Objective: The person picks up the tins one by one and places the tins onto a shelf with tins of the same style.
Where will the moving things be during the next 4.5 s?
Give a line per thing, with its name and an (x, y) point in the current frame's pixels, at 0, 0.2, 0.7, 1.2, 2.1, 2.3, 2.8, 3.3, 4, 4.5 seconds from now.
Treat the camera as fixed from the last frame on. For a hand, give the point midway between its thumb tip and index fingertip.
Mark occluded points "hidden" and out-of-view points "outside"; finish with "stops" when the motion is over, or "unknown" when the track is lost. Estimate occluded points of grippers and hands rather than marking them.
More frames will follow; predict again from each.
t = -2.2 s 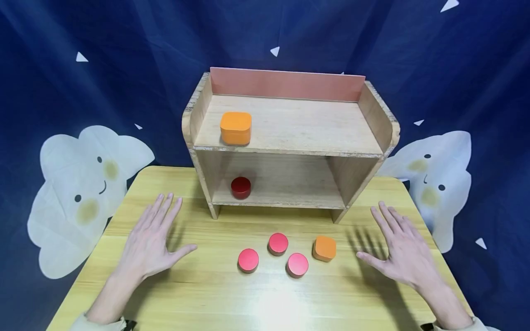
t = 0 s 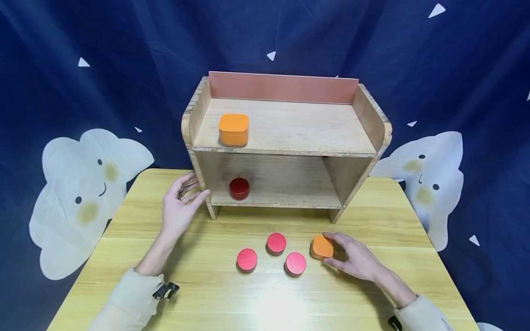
orange square tin: (322, 247) (321, 247) (319, 247) (318, 247) (318, 237) (320, 232) (320, 220) (315, 208) (306, 187) (295, 166)
right hand: (323, 248) (322, 248) (320, 249) (320, 249) (320, 239) (322, 234) (322, 223) (316, 210) (305, 188) (296, 167)

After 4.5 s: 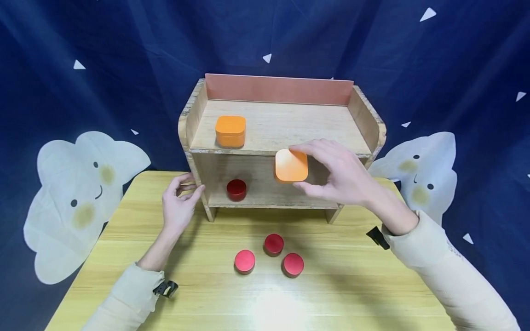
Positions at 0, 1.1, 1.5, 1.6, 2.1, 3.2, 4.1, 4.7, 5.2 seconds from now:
orange square tin: (291, 166) (274, 141) (272, 138) (271, 137) (269, 134) stops
right hand: (292, 167) (274, 139) (271, 135) (271, 133) (268, 129) (277, 128) (297, 174) (299, 215) (295, 238)

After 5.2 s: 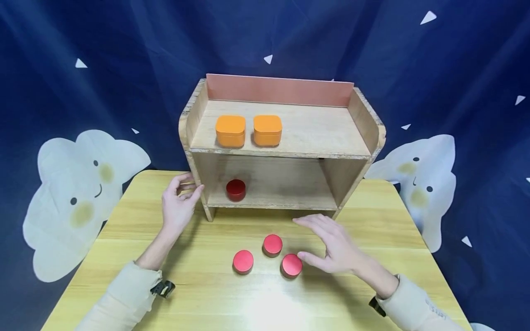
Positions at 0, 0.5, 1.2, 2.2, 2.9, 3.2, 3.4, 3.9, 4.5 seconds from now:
red round tin: (291, 266) (291, 266) (291, 266) (291, 265) (296, 265) (297, 263) (298, 259) (297, 252) (293, 243)
right hand: (294, 238) (296, 254) (293, 265) (289, 269) (295, 270) (296, 267) (296, 264) (296, 255) (291, 247)

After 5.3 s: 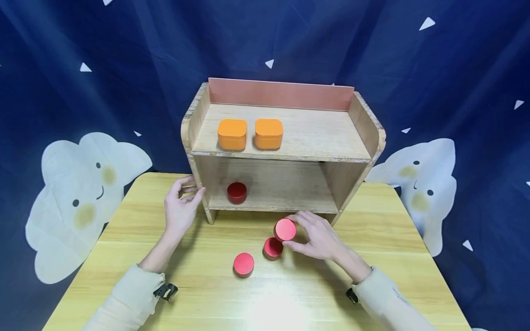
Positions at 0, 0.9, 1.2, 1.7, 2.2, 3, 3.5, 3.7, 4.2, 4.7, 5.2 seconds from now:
red round tin: (285, 230) (274, 212) (271, 207) (265, 201) (263, 198) (261, 193) stops
right hand: (283, 234) (273, 215) (270, 211) (264, 203) (262, 199) (259, 195) (260, 194) (262, 194) (269, 207) (279, 221) (280, 236)

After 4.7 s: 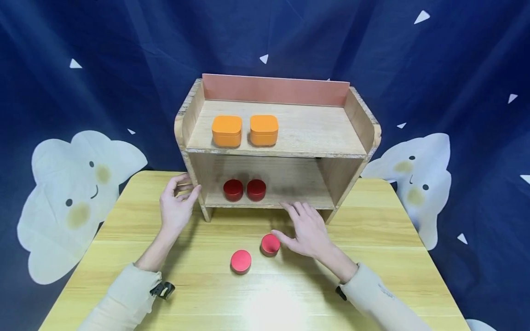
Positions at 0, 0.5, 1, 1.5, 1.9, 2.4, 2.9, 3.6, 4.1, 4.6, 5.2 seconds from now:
red round tin: (270, 245) (270, 245) (270, 245) (270, 245) (270, 245) (270, 245) (269, 246) (272, 248) (278, 245) (283, 242) (286, 236)
right hand: (275, 219) (276, 233) (274, 242) (272, 247) (271, 248) (269, 248) (269, 249) (272, 251) (278, 249) (282, 246) (286, 240)

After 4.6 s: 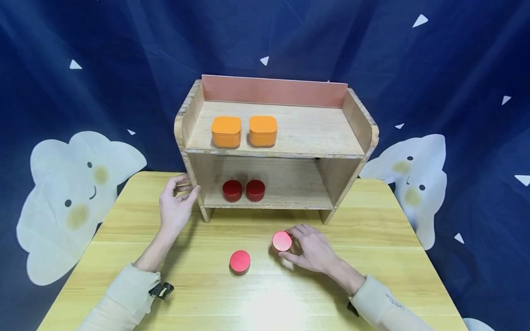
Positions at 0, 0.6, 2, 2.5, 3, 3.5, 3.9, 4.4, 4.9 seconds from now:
red round tin: (282, 242) (285, 237) (283, 216) (279, 207) (278, 201) (278, 197) (278, 194) stops
right hand: (281, 246) (285, 241) (282, 220) (278, 211) (277, 204) (278, 200) (277, 196) stops

